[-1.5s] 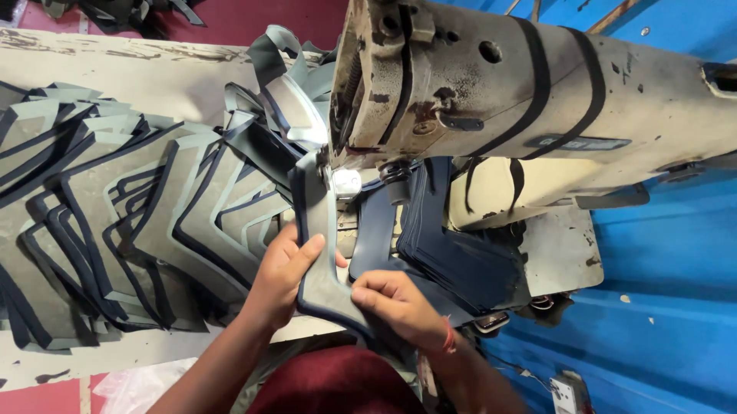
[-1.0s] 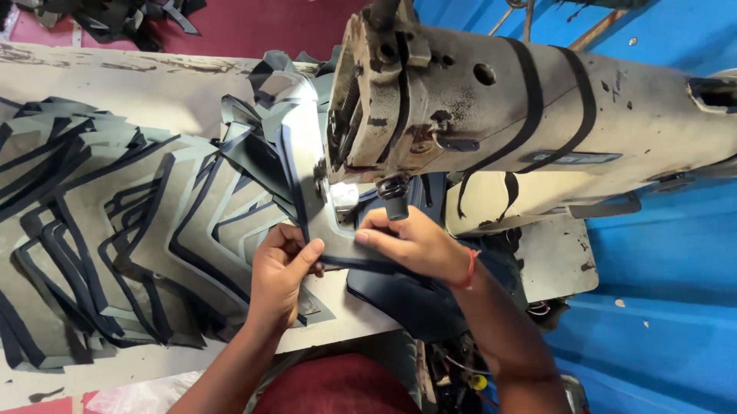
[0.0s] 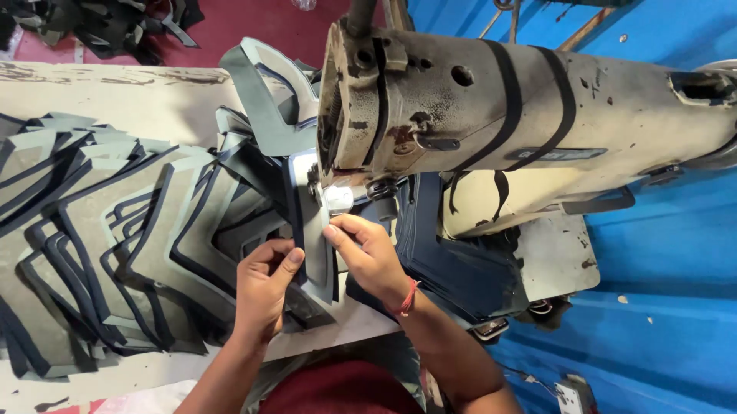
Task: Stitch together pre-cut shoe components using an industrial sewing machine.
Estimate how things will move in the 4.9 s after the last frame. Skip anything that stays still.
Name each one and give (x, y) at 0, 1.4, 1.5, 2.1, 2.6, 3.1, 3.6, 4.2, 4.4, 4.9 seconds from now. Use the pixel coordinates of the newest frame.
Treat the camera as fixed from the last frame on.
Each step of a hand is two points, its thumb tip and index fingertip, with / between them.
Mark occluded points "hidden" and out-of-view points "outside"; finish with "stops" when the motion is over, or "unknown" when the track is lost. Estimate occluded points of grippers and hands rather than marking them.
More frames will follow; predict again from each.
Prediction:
grey V-shaped shoe panel with navy edge: (306, 195) (282, 154) stops
grey V-shaped shoe panel with navy edge: hidden (265, 256) (265, 256) (265, 256) (268, 265) (271, 277) (260, 283) (266, 344) (294, 342) (321, 343)
navy V-shaped lining piece: (366, 293) (372, 248) (371, 249) (335, 308) (311, 388) (238, 278) (235, 284) (244, 351) (274, 349) (303, 349)
left hand: (300, 253)/(297, 248) (323, 274)/(321, 267) (327, 277)/(327, 269) (322, 351)/(337, 335) (292, 410)/(309, 394) (242, 274)/(262, 267) (246, 283)/(269, 272) (220, 258)/(237, 248) (267, 247)/(266, 231) (312, 236)/(317, 222)
right hand: (328, 233)/(325, 236) (352, 286)/(360, 279) (364, 278)/(364, 276) (328, 281)/(329, 276) (283, 287)/(277, 266) (318, 321)/(301, 300) (315, 319)/(299, 299) (301, 346)/(307, 349) (330, 346)/(335, 354) (350, 348)/(350, 358)

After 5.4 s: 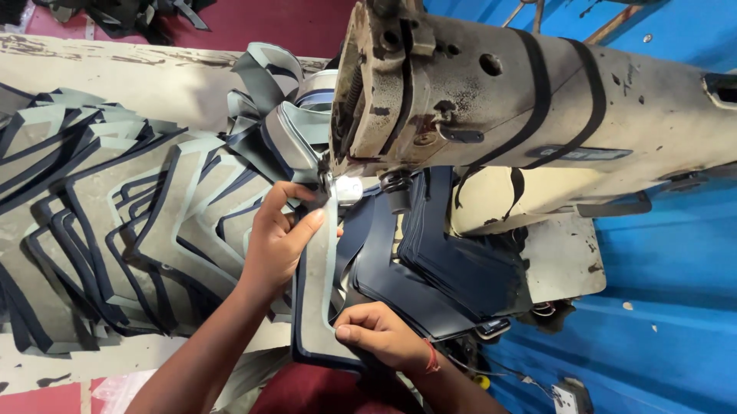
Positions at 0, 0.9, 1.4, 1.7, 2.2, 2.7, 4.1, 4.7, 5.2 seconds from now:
grey V-shaped shoe panel with navy edge: (316, 322) (326, 232) (323, 201) (322, 210) (313, 200) (304, 162) (290, 143) stops
grey V-shaped shoe panel with navy edge: hidden hidden hidden (228, 233) (228, 233) (228, 233) (228, 233) (303, 250) (268, 277)
navy V-shaped lining piece: (297, 328) (307, 234) hidden hidden hidden hidden hidden hidden hidden
navy V-shaped lining piece: (378, 273) (378, 273) hidden hidden hidden hidden (338, 382) (252, 281) (241, 284)
left hand: (320, 216)/(314, 200) (323, 243)/(316, 237) (310, 172)/(312, 166) (314, 230)/(306, 225) (299, 239)/(303, 235) (293, 179)/(295, 179) (327, 401)/(332, 378) (258, 285)/(273, 269) (260, 280)/(282, 268)
right hand: (341, 331)/(340, 343) (359, 235)/(362, 242) (334, 219)/(331, 223) (341, 238)/(335, 236) (333, 221)/(328, 230) (332, 218)/(319, 230) (213, 285)/(210, 250) (330, 296)/(312, 268) (314, 318)/(303, 295)

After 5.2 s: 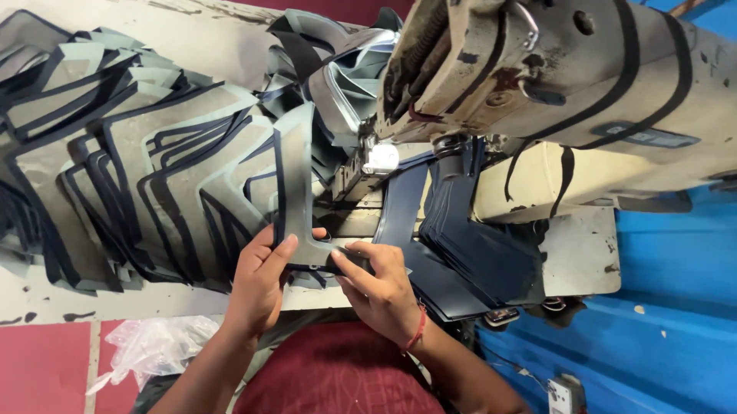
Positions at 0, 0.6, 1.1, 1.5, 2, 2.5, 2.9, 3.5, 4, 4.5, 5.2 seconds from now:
grey V-shaped shoe panel with navy edge: (299, 236) (291, 235) (325, 283) (370, 291) (361, 273) (376, 222) (386, 184) (386, 168) (377, 143) (382, 91) (359, 69)
navy V-shaped lining piece: (281, 236) (272, 234) (301, 291) (340, 301) (329, 283) (340, 221) hidden hidden hidden hidden hidden
left hand: (291, 238)/(312, 229) (280, 240)/(303, 236) (288, 189)/(300, 180) (362, 188)/(362, 179) (352, 168)/(345, 153) (349, 224)/(360, 209) (353, 187)/(347, 185) (351, 152)/(351, 149) (330, 199)/(333, 198) (334, 152)/(330, 156) (334, 149)/(332, 112)
right hand: (341, 280)/(334, 255) (321, 257)/(313, 246) (352, 297)/(348, 295) (378, 310)/(372, 316) (374, 292)/(369, 301) (389, 236)/(389, 249) (395, 193)/(391, 197) (375, 202)/(372, 194) (370, 183)/(362, 184) (373, 185)/(359, 191) (378, 296)/(380, 290)

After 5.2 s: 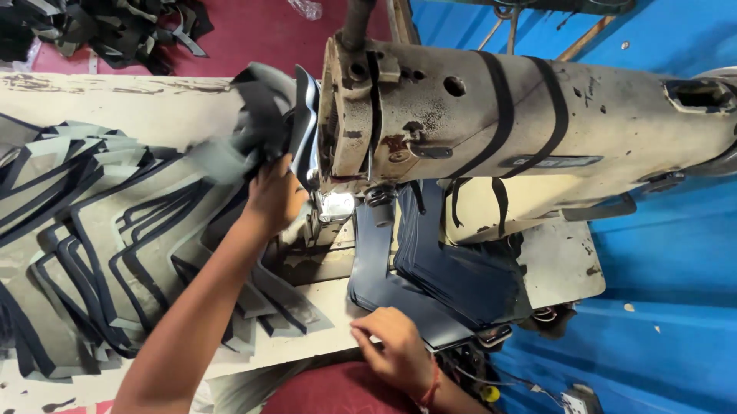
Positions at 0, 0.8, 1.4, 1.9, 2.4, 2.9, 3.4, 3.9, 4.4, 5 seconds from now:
grey V-shaped shoe panel with navy edge: (304, 127) (245, 214) stops
grey V-shaped shoe panel with navy edge: hidden (248, 249) (248, 249) (244, 250) (293, 265) (280, 306) (271, 322) (271, 333) (270, 312) (287, 358)
navy V-shaped lining piece: (374, 282) (360, 264) (356, 275) (245, 384) (242, 318) (209, 296) (194, 317) (187, 340) (195, 334) (240, 366)
left hand: (304, 195)/(298, 161) (286, 292)/(282, 268) (303, 329)/(312, 317) (288, 397)/(300, 379) (247, 327)/(251, 314) (233, 286)/(260, 273) (238, 307)/(261, 289) (250, 331)/(267, 311) (256, 320)/(273, 309) (249, 268)/(258, 252)
right hand: (352, 338)/(353, 332) (351, 297)/(360, 289) (385, 274)/(383, 275) (225, 294)/(223, 265) (315, 305)/(301, 297) (318, 350)/(307, 322) (314, 361)/(297, 340) (309, 368)/(295, 347) (295, 342)/(292, 307) (318, 365)/(319, 364)

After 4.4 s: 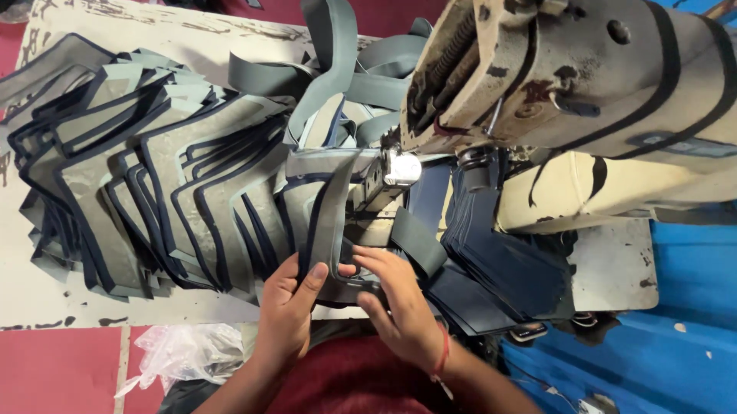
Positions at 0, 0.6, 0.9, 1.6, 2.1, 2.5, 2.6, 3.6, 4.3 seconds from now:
grey V-shaped shoe panel with navy edge: (326, 262) (341, 308) (368, 318) (360, 302) (372, 253) (386, 208) (387, 201) (372, 175) (373, 115)
navy V-shaped lining piece: (307, 259) (325, 306) (352, 320) (342, 304) hidden hidden hidden hidden hidden
left hand: (322, 266)/(337, 258) (323, 213)/(331, 198) (375, 223)/(380, 201) (375, 197)/(372, 179) (372, 210)/(384, 208) (372, 214)/(369, 206) (374, 207)/(367, 201) (357, 224)/(356, 216) (362, 150)/(357, 151)
right hand: (361, 293)/(364, 257) (376, 320)/(374, 319) (393, 331)/(389, 339) (384, 315)/(378, 323) (402, 264)/(398, 272) (418, 213)/(413, 220) (418, 205)/(414, 212) (390, 196)/(381, 203) (395, 198)/(383, 208)

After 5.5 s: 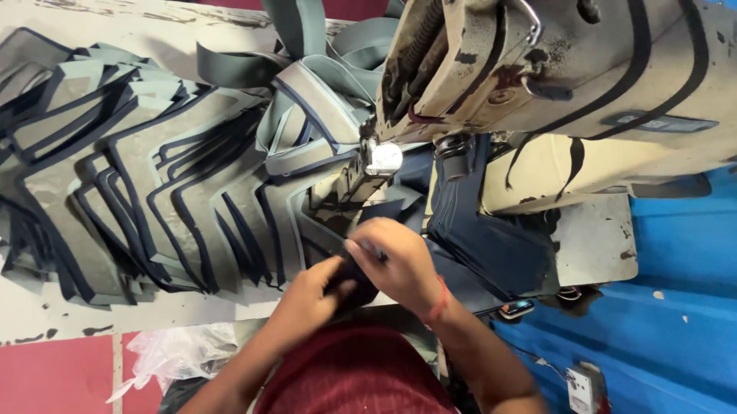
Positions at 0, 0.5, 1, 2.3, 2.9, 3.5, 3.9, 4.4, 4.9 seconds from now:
grey V-shaped shoe panel with navy edge: (282, 207) (292, 202) (319, 241) (338, 237) (347, 233) (363, 227) (357, 224) (358, 222) (352, 234)
navy V-shaped lining piece: (351, 270) (350, 329) (292, 255) (308, 230) (320, 227) (316, 233) (313, 228) (318, 231) (313, 224)
left hand: (349, 285)/(355, 273) (341, 342)/(341, 326) (285, 242)/(286, 244) (323, 249)/(324, 237) (338, 249)/(328, 241) (320, 247)/(314, 236) (328, 252)/(332, 243) (338, 250)/(344, 239) (339, 250)/(341, 238)
right hand: (351, 252)/(355, 248) (304, 245)/(287, 204) (330, 261)/(324, 239) (342, 279)/(345, 231) (341, 269)/(348, 231) (353, 250)/(360, 224) (347, 254)/(358, 223) (347, 253)/(363, 218) (342, 266)/(360, 224)

